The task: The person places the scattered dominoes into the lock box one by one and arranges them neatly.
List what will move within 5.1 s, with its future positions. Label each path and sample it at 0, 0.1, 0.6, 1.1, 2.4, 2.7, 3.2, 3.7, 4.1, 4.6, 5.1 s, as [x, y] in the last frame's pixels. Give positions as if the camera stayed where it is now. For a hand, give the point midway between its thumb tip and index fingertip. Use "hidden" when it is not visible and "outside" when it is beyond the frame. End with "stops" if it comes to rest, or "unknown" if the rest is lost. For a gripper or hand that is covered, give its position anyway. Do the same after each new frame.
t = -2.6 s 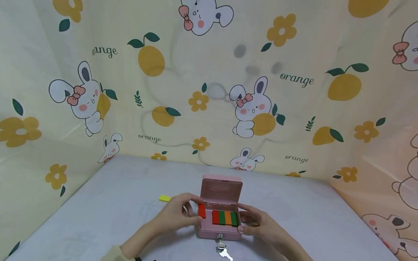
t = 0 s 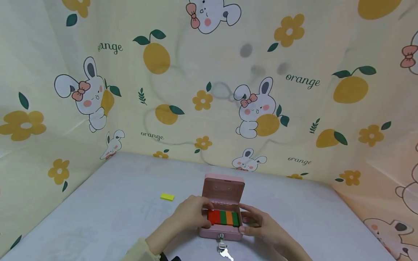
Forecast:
left hand: [216, 218] [216, 218] [216, 218] [216, 218] [217, 217] [218, 212] [188, 186] [168, 190] [167, 193] [172, 196] [177, 197]

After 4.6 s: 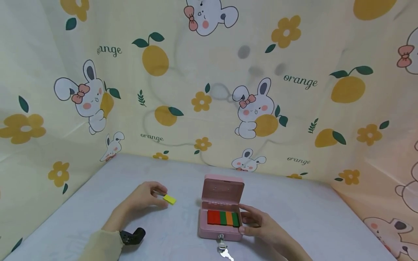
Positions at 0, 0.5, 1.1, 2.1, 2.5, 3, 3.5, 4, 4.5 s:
yellow domino: [169, 199] [170, 199] [170, 199] [170, 199] [170, 199] [171, 199] [170, 198] [179, 199] [192, 202]
left hand: [172, 197] [176, 198] [177, 197] [177, 198] [177, 198] [177, 198] [177, 197] [184, 198] [198, 201]

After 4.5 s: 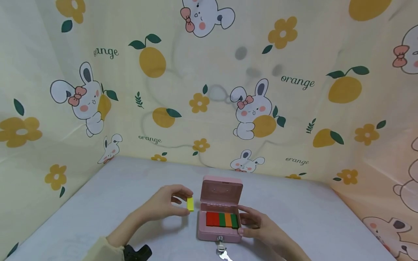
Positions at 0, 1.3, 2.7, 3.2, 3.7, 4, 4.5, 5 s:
yellow domino: [190, 204] [206, 216] [203, 218] stops
left hand: [196, 203] [212, 216] [211, 220] [212, 221] [213, 221] [213, 213] [212, 211] [211, 209]

